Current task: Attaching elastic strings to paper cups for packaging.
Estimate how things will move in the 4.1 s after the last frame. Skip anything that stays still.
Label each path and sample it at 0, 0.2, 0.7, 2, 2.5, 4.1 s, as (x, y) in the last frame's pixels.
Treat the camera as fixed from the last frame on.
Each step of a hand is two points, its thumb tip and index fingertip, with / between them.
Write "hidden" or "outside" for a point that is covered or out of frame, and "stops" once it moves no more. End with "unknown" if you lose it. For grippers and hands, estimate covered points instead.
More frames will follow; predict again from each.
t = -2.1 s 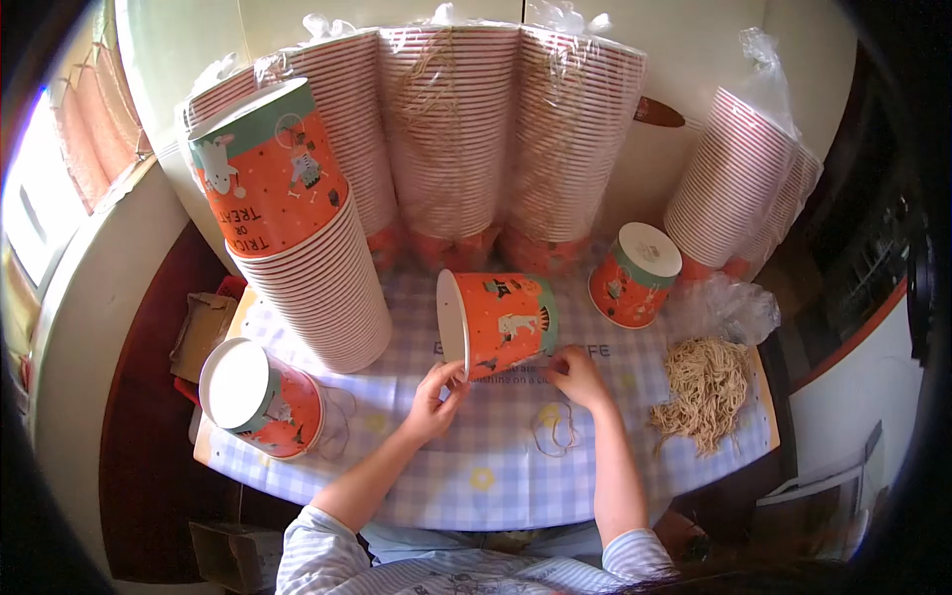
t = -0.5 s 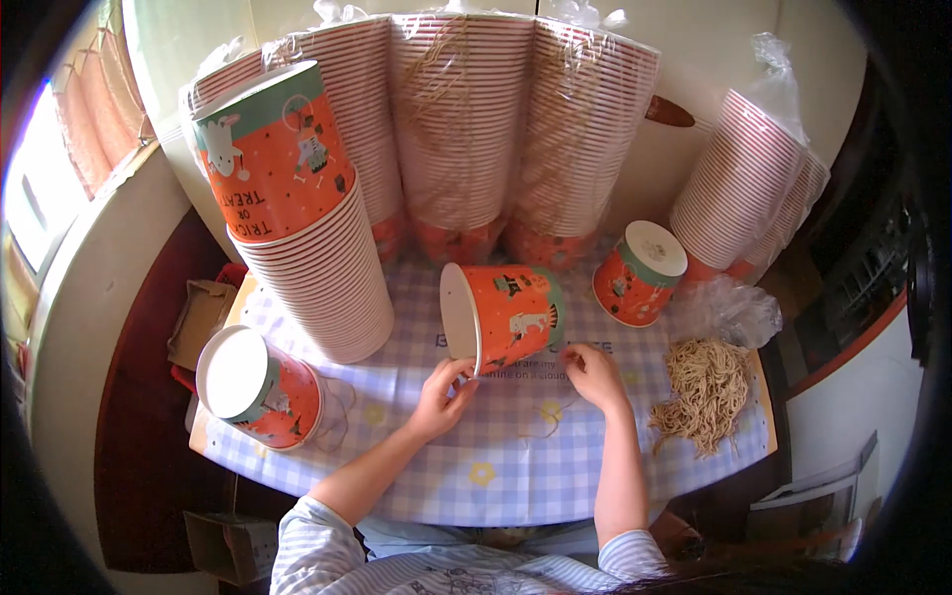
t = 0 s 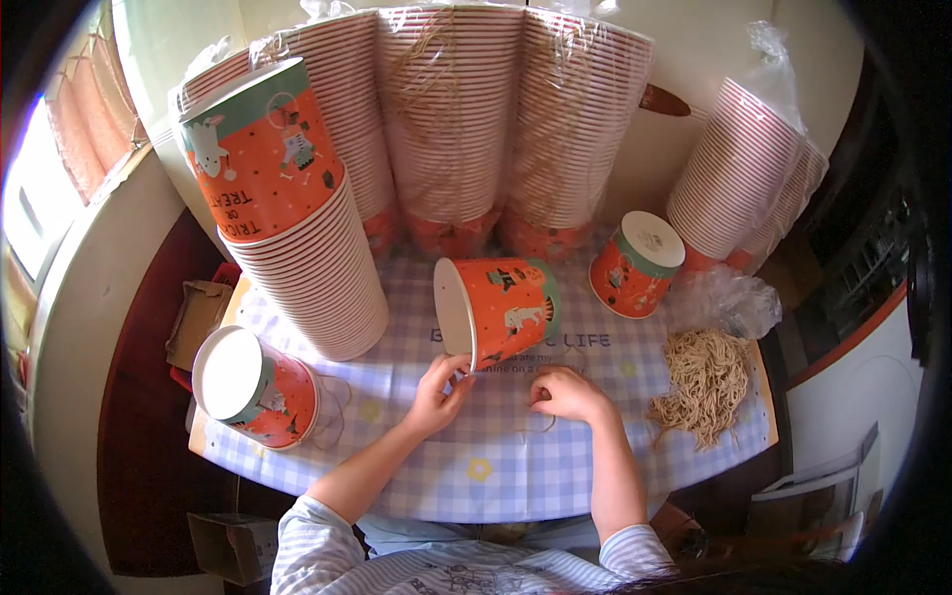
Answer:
left hand: (469, 379)/(471, 360) (470, 380)/(474, 362) (479, 389)/(484, 371) (483, 395)/(489, 371) (482, 398)/(487, 363) (484, 395)/(488, 361)
right hand: (536, 407)/(536, 400) (534, 407)/(535, 401) (503, 386)/(507, 378) (505, 380)/(507, 379) (506, 378)/(507, 377) (509, 377)/(513, 372)

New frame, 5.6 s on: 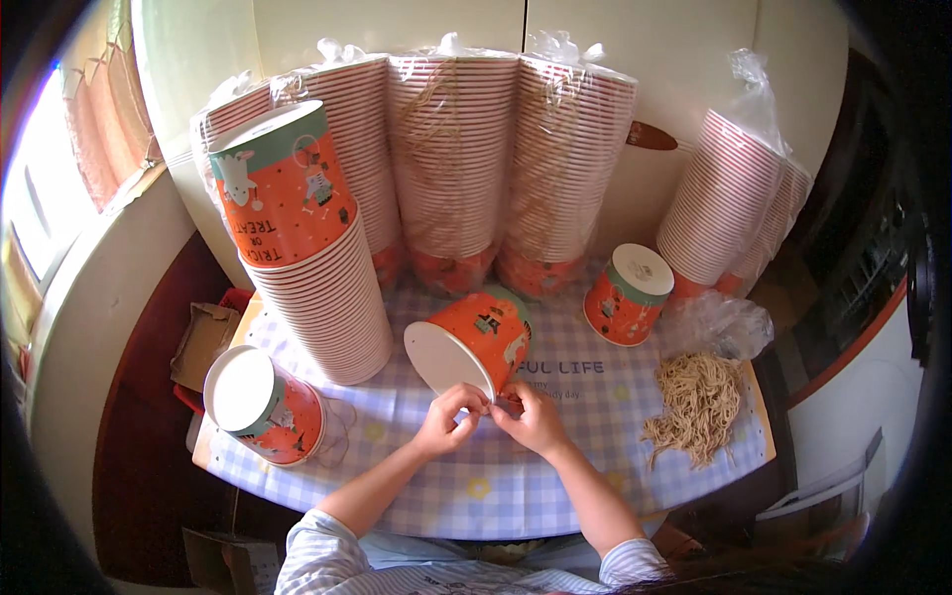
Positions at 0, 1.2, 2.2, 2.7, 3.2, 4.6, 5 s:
orange Halloween paper cup: (469, 347) (456, 346) (454, 352) stops
beige elastic string: hidden (525, 412) (530, 405) (531, 410) (533, 408) (520, 390) (502, 382)
left hand: (473, 413)/(477, 408) (507, 352)/(509, 355) (515, 378)/(515, 374) (511, 363)/(516, 356) (511, 363)/(515, 353) (499, 361)/(499, 359) (493, 362)/(491, 361)
right hand: (492, 408)/(501, 392) (513, 366)/(524, 383) (536, 365)/(536, 367) (527, 368)/(529, 368) (532, 364)/(532, 349) (524, 367)/(525, 361) (498, 399)/(501, 390)

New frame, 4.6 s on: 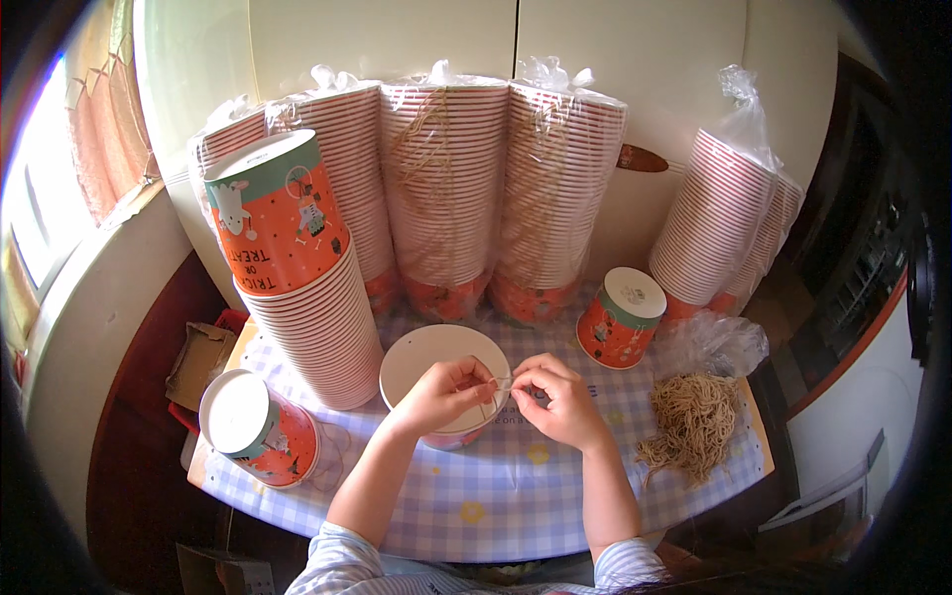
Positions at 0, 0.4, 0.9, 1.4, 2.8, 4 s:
beige elastic string: (513, 416) (495, 409) (499, 403) stops
left hand: (491, 388)/(492, 386) (486, 389)/(484, 388) (491, 392)/(485, 386) (484, 403)/(484, 394) (486, 417)/(486, 411) (497, 403)/(496, 394)
right hand: (516, 394)/(518, 388) (491, 425)/(494, 416) (495, 401)/(500, 392) (500, 391)/(504, 388) (504, 394)/(503, 391) (505, 400)/(505, 392)

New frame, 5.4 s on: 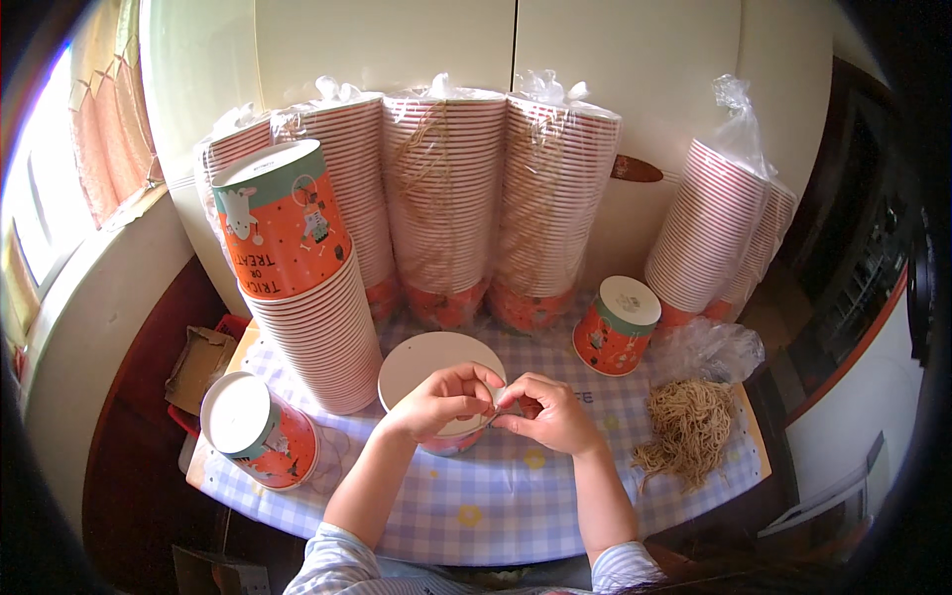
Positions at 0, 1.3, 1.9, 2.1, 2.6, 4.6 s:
left hand: (481, 407)/(498, 385) (483, 405)/(495, 381) (481, 404)/(482, 405) (479, 402)/(480, 402) (476, 404)/(479, 399) (485, 394)/(483, 388)
right hand: (497, 420)/(502, 404) (505, 402)/(505, 397) (505, 401)/(505, 396) (501, 406)/(499, 400) stops

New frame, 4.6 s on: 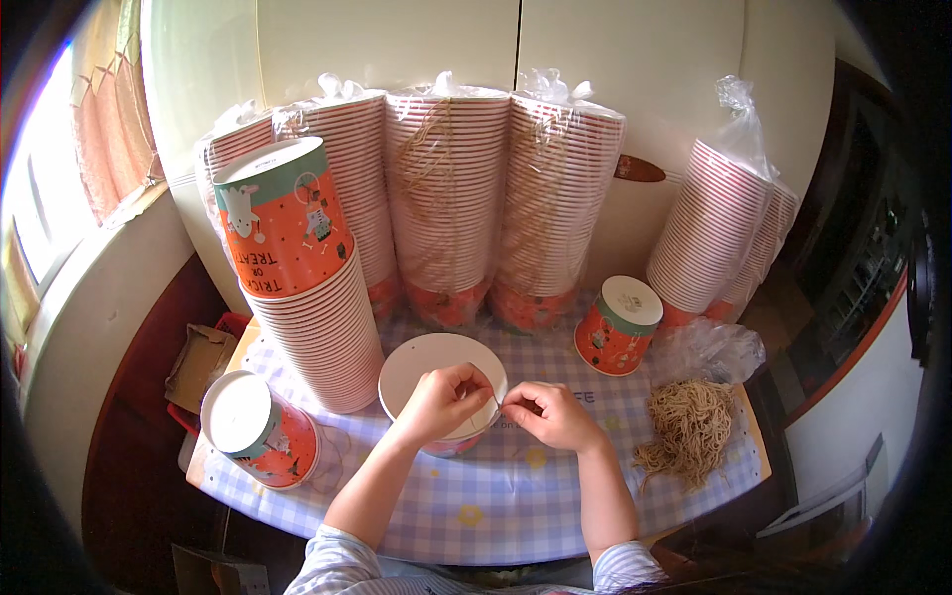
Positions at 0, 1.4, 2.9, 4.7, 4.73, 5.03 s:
orange Halloween paper cup: (442, 390) (443, 389) (442, 387) (483, 352) stops
beige elastic string: (500, 408) (506, 401) (509, 418) (491, 428) stops
left hand: (488, 393)/(486, 387) (494, 401)/(495, 392) (474, 438)/(466, 426) (490, 463)/(492, 467) stops
right hand: (507, 411)/(506, 406) (514, 401)/(514, 399) (529, 415)/(534, 409) (495, 450)/(488, 451) stops

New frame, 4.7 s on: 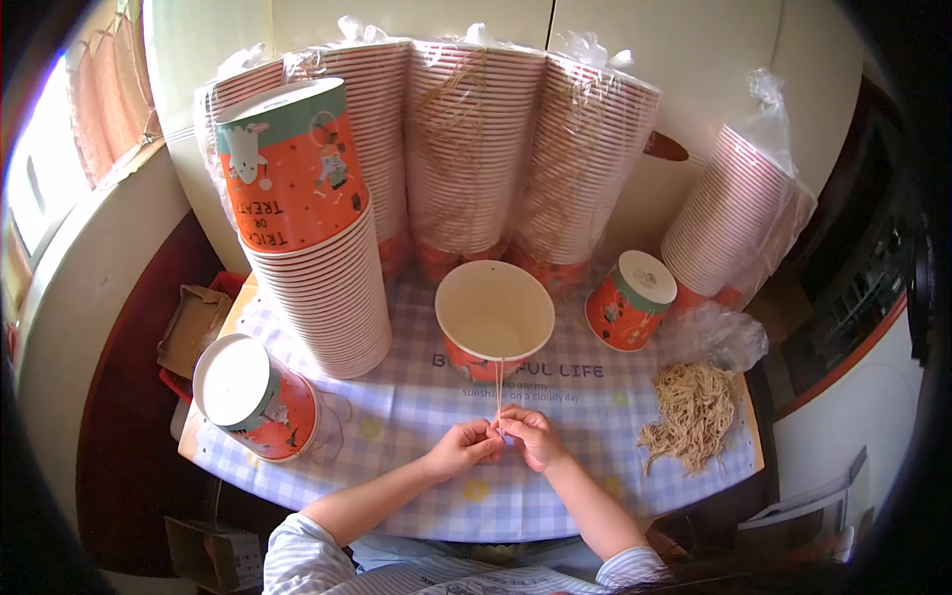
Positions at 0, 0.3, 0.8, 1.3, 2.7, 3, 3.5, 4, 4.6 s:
orange Halloween paper cup: (494, 320) (489, 321) (490, 323) (487, 320) (485, 320) (484, 320) (498, 318) (565, 339) (579, 352)
beige elastic string: (498, 399) (500, 396) (500, 386) (500, 377) (517, 413) (513, 414) (531, 414) (602, 378) (564, 399)
left hand: (497, 438)/(498, 442) (500, 440)/(500, 445) (506, 459)/(504, 460) (506, 482)/(504, 478) (508, 479)/(506, 474) (508, 482)/(506, 477) (495, 474)/(499, 479) (454, 449)/(459, 447) (465, 449)/(473, 448)
right hand: (501, 422)/(494, 424) (501, 416)/(494, 420) (503, 384)/(496, 390) (501, 362)/(494, 365) (504, 360)/(507, 362) (506, 359)/(507, 362) (548, 350)/(549, 350) (637, 339)/(627, 330) (647, 336)/(643, 324)

